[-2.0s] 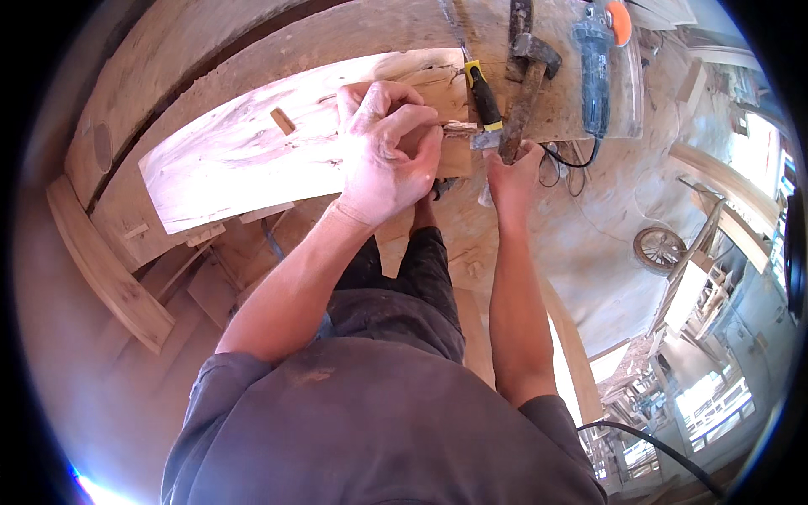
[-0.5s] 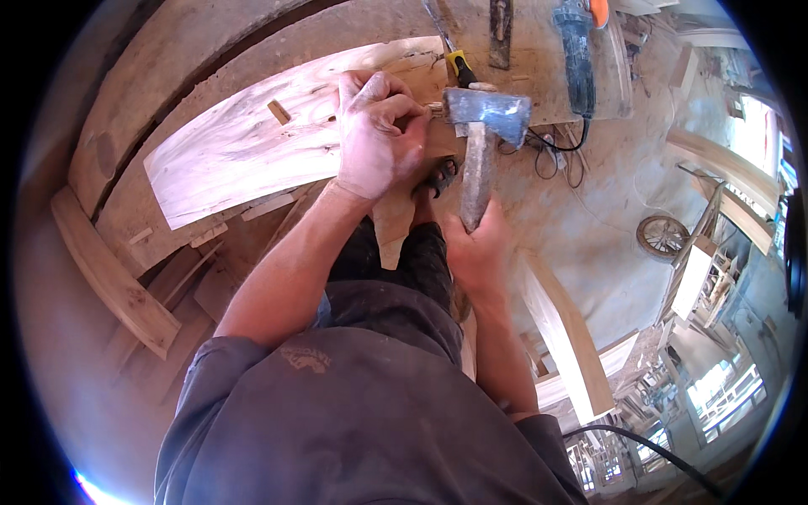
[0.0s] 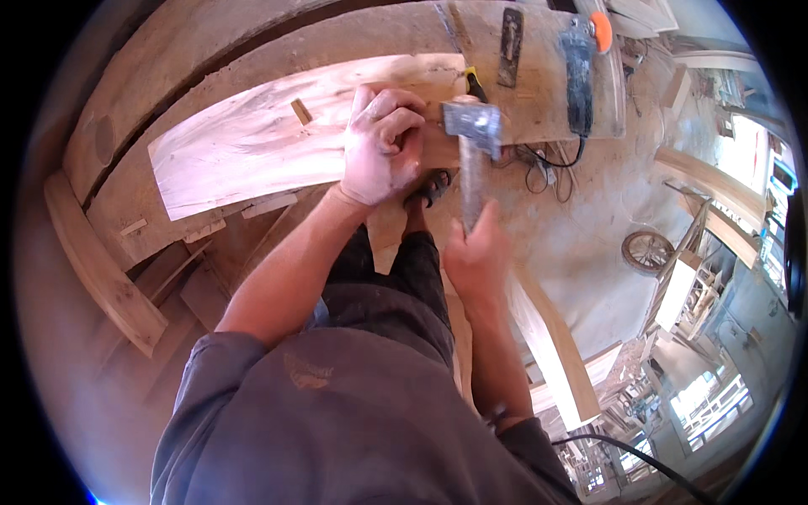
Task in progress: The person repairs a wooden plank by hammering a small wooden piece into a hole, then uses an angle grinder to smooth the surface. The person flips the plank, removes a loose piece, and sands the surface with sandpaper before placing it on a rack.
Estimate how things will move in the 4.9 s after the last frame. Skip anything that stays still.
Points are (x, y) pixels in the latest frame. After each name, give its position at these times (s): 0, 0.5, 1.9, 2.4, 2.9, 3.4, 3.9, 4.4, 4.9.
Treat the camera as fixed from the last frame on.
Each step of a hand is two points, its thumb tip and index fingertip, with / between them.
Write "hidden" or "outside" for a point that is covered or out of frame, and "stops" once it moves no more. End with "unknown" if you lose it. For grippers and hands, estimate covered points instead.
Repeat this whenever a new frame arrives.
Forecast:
hatchet-style hammer with wooden handle: (471, 170) (492, 172) (478, 180) (499, 172) (476, 169) (495, 178) (539, 187) (517, 81) (529, 87)
small wooden wedge: (433, 116) (450, 123) (450, 123) (450, 123) (450, 123) (450, 123) (450, 123) (450, 123) hidden
left hand: (413, 126)/(421, 124) (407, 144)/(415, 139) (414, 161)/(429, 146) (407, 153)/(426, 145) (404, 164)/(418, 153) (406, 168)/(416, 158) (391, 166)/(403, 157) (383, 214)/(397, 187) (487, 215)/(496, 198)
right hand: (455, 215)/(475, 212) (468, 217)/(488, 211) (446, 219)/(451, 211) (466, 211)/(480, 201) (463, 209)/(481, 200) (463, 210)/(484, 205) (506, 198)/(516, 201) (506, 101)/(516, 96) (569, 100)/(580, 91)

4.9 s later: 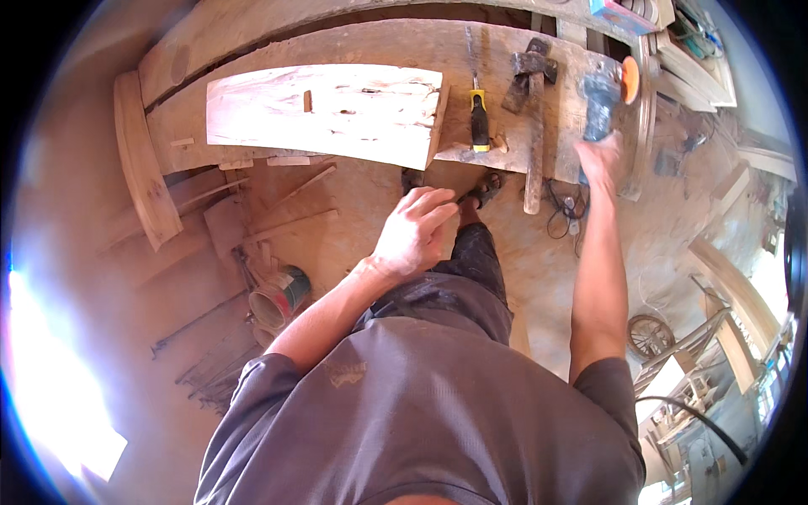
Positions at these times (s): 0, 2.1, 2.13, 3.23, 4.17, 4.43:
angle grinder with orange sanding disc: (601, 111) (396, 205) (400, 203) (396, 205) (393, 200) (393, 197)
left hand: (443, 222)/(454, 209) (447, 243)/(442, 240) (446, 242)/(440, 239) (451, 242)/(447, 235) stops
right hand: (583, 145)/(600, 139) (407, 274)/(416, 241) (406, 275)/(415, 242) (411, 276)/(422, 242) stops

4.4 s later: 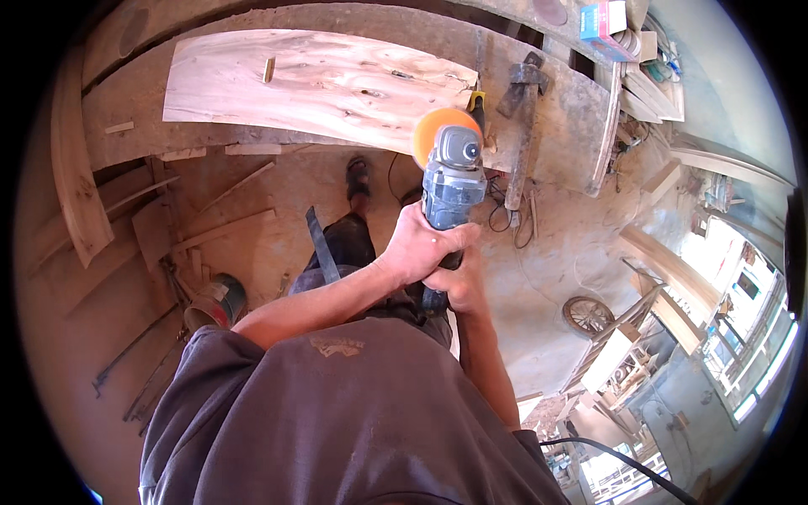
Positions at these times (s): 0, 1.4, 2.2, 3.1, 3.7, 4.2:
hatchet-style hammer with wooden handle: (524, 124) (524, 124) (522, 118) (472, 159) (500, 156) (505, 163)
angle grinder with orange sanding disc: (451, 191) (596, 119) (583, 132) stops
left hand: (477, 233)/(471, 226) (379, 149)/(406, 92) (396, 144)/(407, 81) (394, 101)/(391, 57) (391, 100)/(388, 54) (391, 94)/(385, 48)
right hand: (430, 275)/(433, 237) (564, 160)/(592, 130) (510, 152)/(524, 136) (456, 187)/(481, 177) (472, 189)/(496, 183) (473, 187)/(498, 183)

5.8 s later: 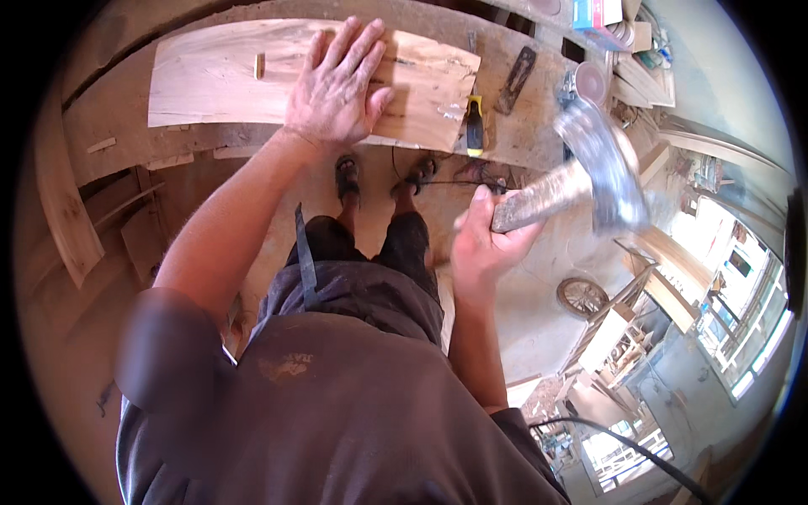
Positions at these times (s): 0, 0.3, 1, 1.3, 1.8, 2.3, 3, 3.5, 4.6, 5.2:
hatchet-style hammer with wooden handle: (553, 193) (495, 160) (478, 167) (462, 159) (464, 165) (512, 188) (519, 129) (521, 130) (533, 135) (483, 141)
angle grinder with orange sanding disc: (576, 101) (576, 101) (576, 101) (576, 101) (576, 101) (576, 101) (576, 101) (570, 123) stops
left hand: (383, 92)/(377, 44) (383, 87)/(376, 40) (385, 90)/(378, 41) (385, 90)/(377, 43) (385, 89)/(377, 42) (402, 136)/(416, 99) (422, 162)/(442, 114) (439, 143)/(420, 88) (368, 50)/(355, 19) (384, 50)/(371, 15)
right hand: (461, 192)/(486, 189) (460, 190)/(485, 181) (441, 189)/(466, 182) (442, 189)/(464, 185) (440, 190)/(462, 180) (488, 193)/(495, 197) (514, 139)/(523, 134) (553, 157)/(575, 142) (515, 147)/(520, 143) (470, 174)/(494, 161)

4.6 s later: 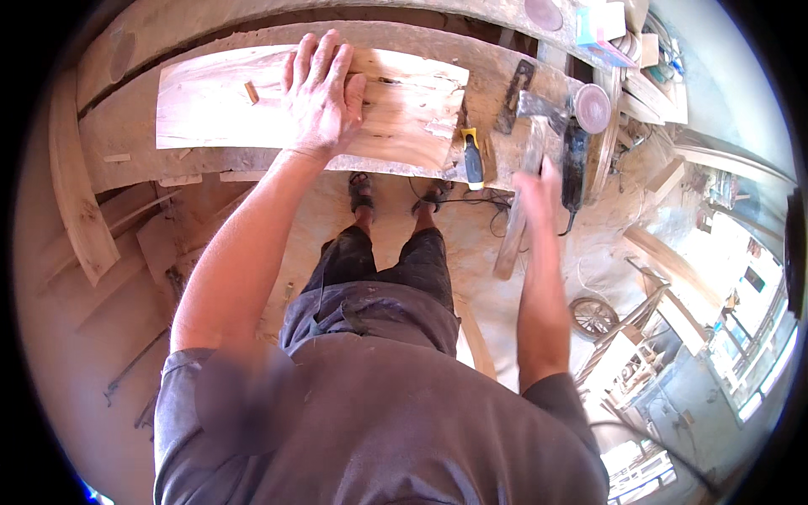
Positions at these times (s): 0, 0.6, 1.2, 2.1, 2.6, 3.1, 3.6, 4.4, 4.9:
hatchet-style hammer with wooden handle: (532, 162) (474, 172) (476, 164) (474, 173) (465, 183) (517, 203) (538, 160) stops
angle grinder with orange sanding disc: (577, 149) (577, 149) (577, 149) (577, 149) (577, 149) (577, 149) (574, 147) (534, 250) (466, 245)
left hand: (357, 78)/(345, 46) (373, 79)/(359, 42) (370, 71)/(354, 36) (370, 70)/(354, 35) (372, 72)/(356, 35) (363, 74)/(350, 37) (435, 216)/(443, 180) (532, 296)/(525, 273) (440, 222)/(456, 255)
right hand: (514, 173)/(521, 168) (462, 204)/(488, 190) (455, 189)/(484, 185) (456, 202)/(481, 194) (451, 211)/(480, 197) (499, 196)/(503, 201) (561, 172)/(581, 162) (486, 301)/(494, 276) (401, 303)/(407, 279)

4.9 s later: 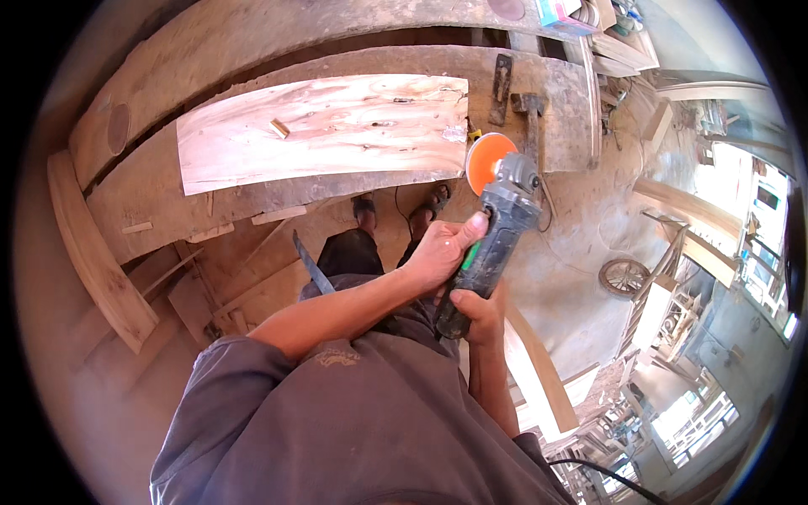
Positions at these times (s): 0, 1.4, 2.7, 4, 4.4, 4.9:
angle grinder with orange sanding disc: (500, 225) (506, 222) (441, 197) (425, 205) (426, 167) (409, 159)
left hand: (471, 213)/(491, 240) (474, 218)/(500, 237) (465, 237)/(459, 230) (456, 238)/(452, 234) (458, 200)/(453, 199) (439, 191)/(439, 191)
right hand: (456, 291)/(455, 270) (462, 293)/(464, 265) (413, 279)/(433, 237) (408, 283)/(426, 238) (416, 251)/(426, 214) (400, 243)/(411, 205)

